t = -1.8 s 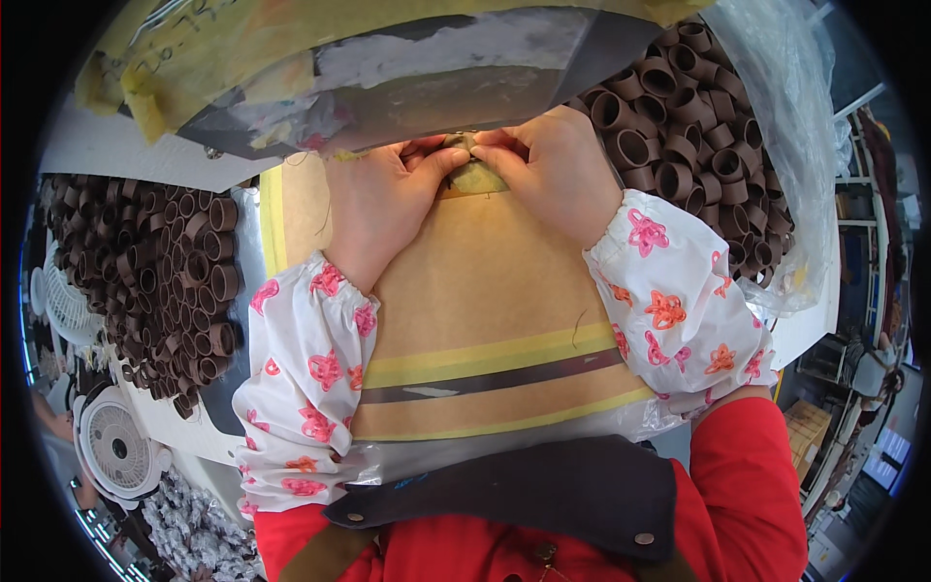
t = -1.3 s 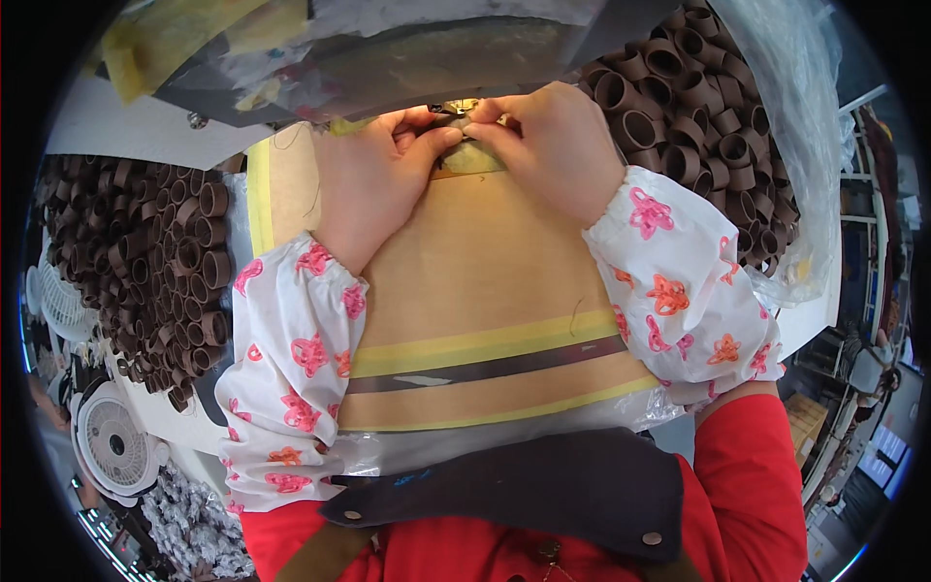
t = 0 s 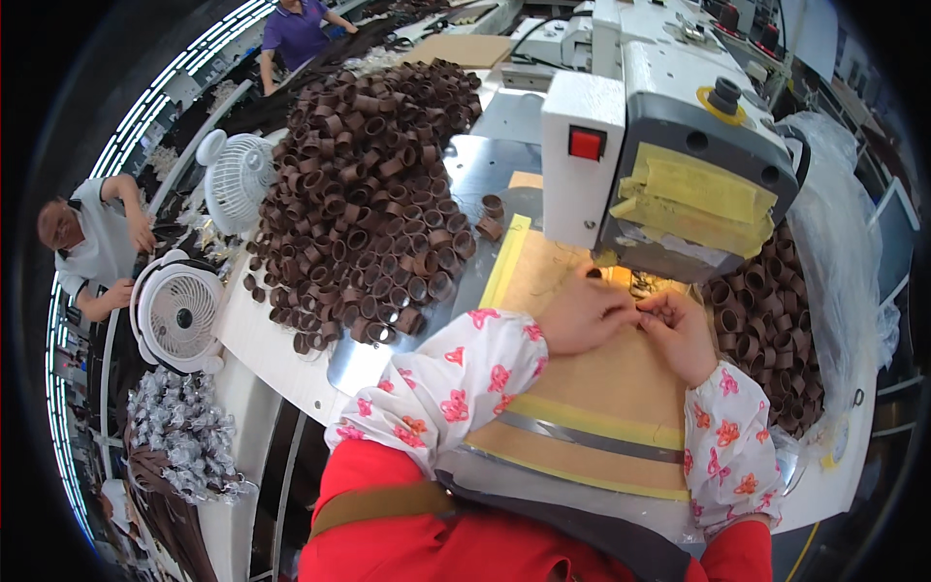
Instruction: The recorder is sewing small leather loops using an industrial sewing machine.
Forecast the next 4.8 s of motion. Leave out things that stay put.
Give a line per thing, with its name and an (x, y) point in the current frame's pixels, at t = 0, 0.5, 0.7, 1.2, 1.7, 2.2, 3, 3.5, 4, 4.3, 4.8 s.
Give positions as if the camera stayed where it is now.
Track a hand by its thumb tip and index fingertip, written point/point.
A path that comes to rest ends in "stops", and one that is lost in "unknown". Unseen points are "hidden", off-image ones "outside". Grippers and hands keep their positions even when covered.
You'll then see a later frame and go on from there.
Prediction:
brown leather loop: hidden (637, 307) (639, 298) (638, 293) (640, 294) (635, 293) (558, 271) stops
left hand: (631, 320)/(629, 317) (625, 308)/(620, 301) (624, 306)/(621, 290) (626, 293)/(606, 294) (628, 292)/(617, 283) (627, 291)/(617, 284) (521, 275)/(512, 272) (620, 292)/(617, 270) (632, 308)/(624, 291) (630, 302)/(620, 287) (627, 296)/(611, 284)
right hand: (640, 319)/(641, 311) (649, 324)/(644, 311) (650, 309)/(652, 299) (653, 300)/(658, 299) (651, 299)/(659, 299) (646, 298)/(657, 295) (731, 304)/(725, 295) (653, 309)/(658, 299) (644, 313)/(652, 303) (650, 312)/(657, 308) (653, 301)/(660, 300)

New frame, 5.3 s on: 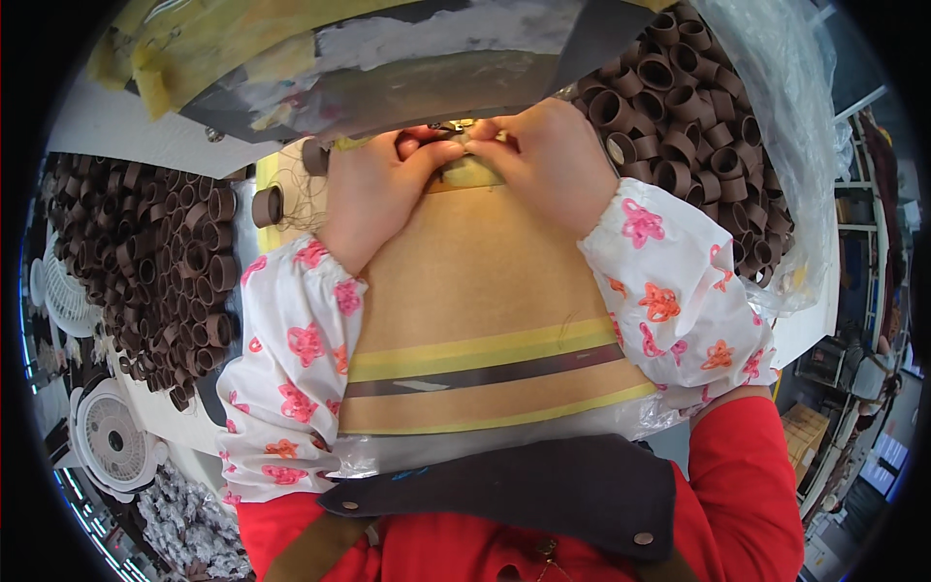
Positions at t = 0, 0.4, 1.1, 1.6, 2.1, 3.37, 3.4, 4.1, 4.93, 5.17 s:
brown leather loop: (460, 137) (457, 139) (472, 187) hidden hidden hidden hidden hidden hidden hidden
brown leather loop: hidden hidden hidden hidden (462, 148) (456, 142) (458, 142) (407, 184) (321, 163) (321, 163)
left hand: (453, 147)/(425, 151) (449, 146)/(423, 149) (471, 220)/(442, 202) (469, 176)/(458, 173) (455, 160)/(435, 141) (447, 145)/(425, 143) (448, 145)/(424, 143) (380, 197)/(362, 219) (441, 157)/(422, 133) (454, 163)/(437, 144)
right hand: (483, 142)/(493, 138) (482, 145)/(492, 140) (497, 202)/(505, 185) (474, 245)/(466, 239) (489, 154)/(490, 141) (488, 144)/(499, 143) (487, 143)/(498, 142) (450, 184)/(465, 168) (495, 152)/(495, 130) (479, 159)/(485, 136)

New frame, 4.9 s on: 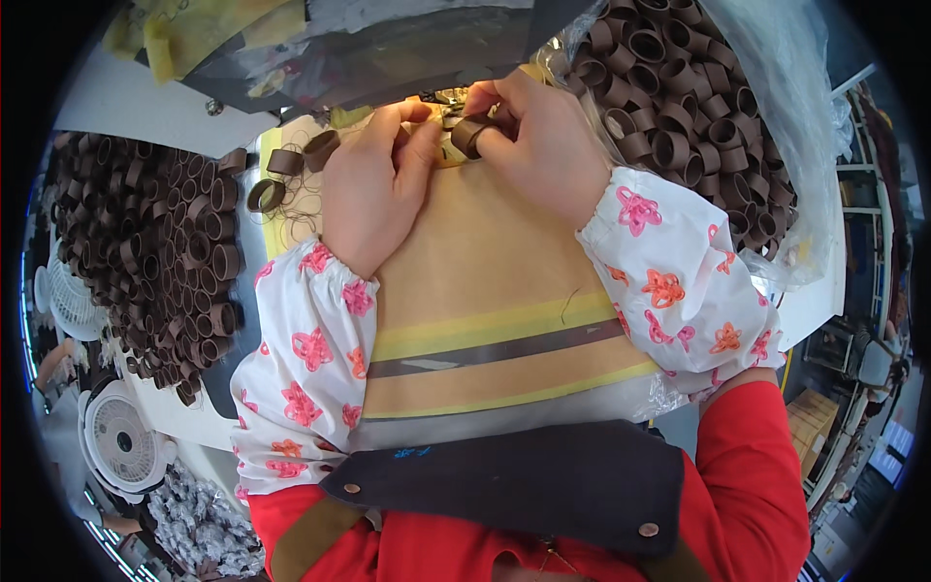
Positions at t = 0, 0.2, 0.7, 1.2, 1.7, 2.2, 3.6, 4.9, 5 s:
brown leather loop: (473, 137) (460, 126) (458, 124) (462, 119) (454, 119) (461, 118) hidden hidden hidden
brown leather loop: hidden hidden hidden hidden hidden hidden (460, 143) (462, 119) (455, 120)
left hand: (437, 138)/(417, 116) (450, 142)/(433, 126) (449, 135)/(429, 124) (457, 126)/(432, 122) (441, 128)/(419, 130) (452, 125)/(430, 123) (448, 158)/(439, 139) (451, 123)/(434, 113) (443, 123)/(425, 120)
right hand: (489, 129)/(489, 108) (474, 137)/(480, 114) (486, 130)/(490, 120) (484, 120)/(497, 116) (475, 120)/(489, 116) (480, 117)/(490, 111) (480, 149)/(485, 135) (481, 121)/(485, 110) (477, 121)/(483, 112)

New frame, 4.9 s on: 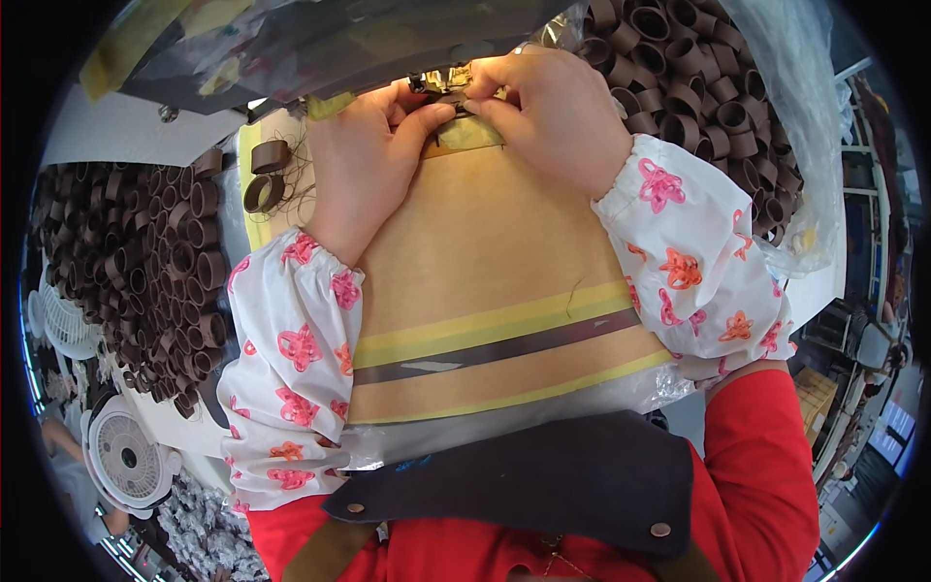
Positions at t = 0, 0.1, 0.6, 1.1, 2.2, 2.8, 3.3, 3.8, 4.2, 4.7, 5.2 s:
brown leather loop: (455, 103) (448, 105) (456, 97) (327, 170) hidden hidden hidden hidden hidden hidden hidden
brown leather loop: hidden hidden hidden hidden (460, 122) (471, 132) (456, 121) (449, 103) stops
left hand: (444, 108)/(425, 98) (435, 109)/(415, 106) (441, 103)/(410, 117) (296, 164)/(288, 146) (450, 126)/(440, 134) (451, 142)/(438, 123) (450, 136)/(431, 115) (445, 109)/(419, 104) stops
right hand: (476, 104)/(480, 93) (472, 104)/(478, 95) (470, 110)/(484, 95) (657, 115)/(639, 105) (497, 123)/(486, 86) (478, 141)/(467, 111) (488, 130)/(480, 118) (480, 104)/(483, 99) (478, 102)/(485, 92) (481, 104)/(489, 96) (470, 103)/(483, 90)

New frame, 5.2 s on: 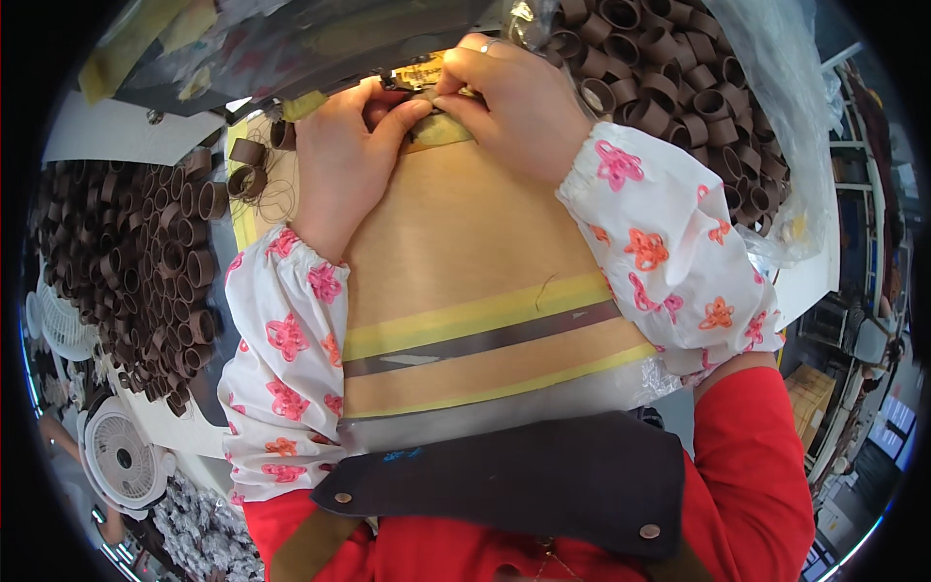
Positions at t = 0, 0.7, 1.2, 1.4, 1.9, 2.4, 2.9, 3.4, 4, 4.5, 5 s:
brown leather loop: hidden hidden (425, 119) (426, 103) (426, 99) (421, 103) (428, 100) (288, 148) stops
brown leather loop: hidden hidden hidden hidden hidden hidden hidden hidden hidden (441, 141) (427, 117)
left hand: (424, 106)/(396, 102) (405, 112)/(418, 116) (412, 137)/(403, 118) (417, 116)/(396, 106) (421, 112)/(393, 119) (416, 111)/(388, 118) (422, 108)/(392, 108) (296, 200)/(290, 214) (399, 117)/(381, 84) (444, 163)/(430, 132) (425, 133)/(409, 115)
right hand: (445, 100)/(457, 88) (447, 181)/(436, 169) (457, 124)/(455, 116) (456, 106)/(457, 97) (456, 98)/(466, 95) (451, 100)/(457, 94) (456, 97)/(466, 89) (510, 125)/(512, 111) (549, 78)/(553, 60) (446, 149)/(442, 123) (458, 132)/(458, 114)

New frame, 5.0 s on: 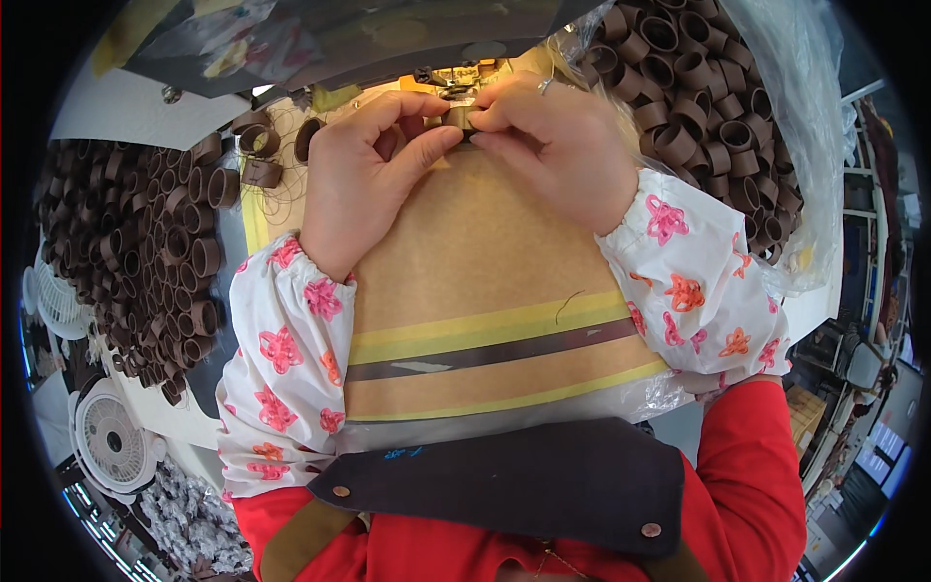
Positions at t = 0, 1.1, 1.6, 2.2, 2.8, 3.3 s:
brown leather loop: (458, 121) (457, 104) (454, 103) (453, 111) (342, 122) hidden
left hand: (454, 137)/(437, 116) (447, 113)/(420, 112) (441, 112)/(413, 110) (451, 127)/(415, 116) (472, 136)/(470, 134) (438, 133)/(426, 113)
right hand: (488, 139)/(491, 121) (487, 105)/(500, 103) (487, 105)/(496, 105) (476, 117)/(487, 109) (459, 230)/(441, 217) (481, 128)/(487, 119)

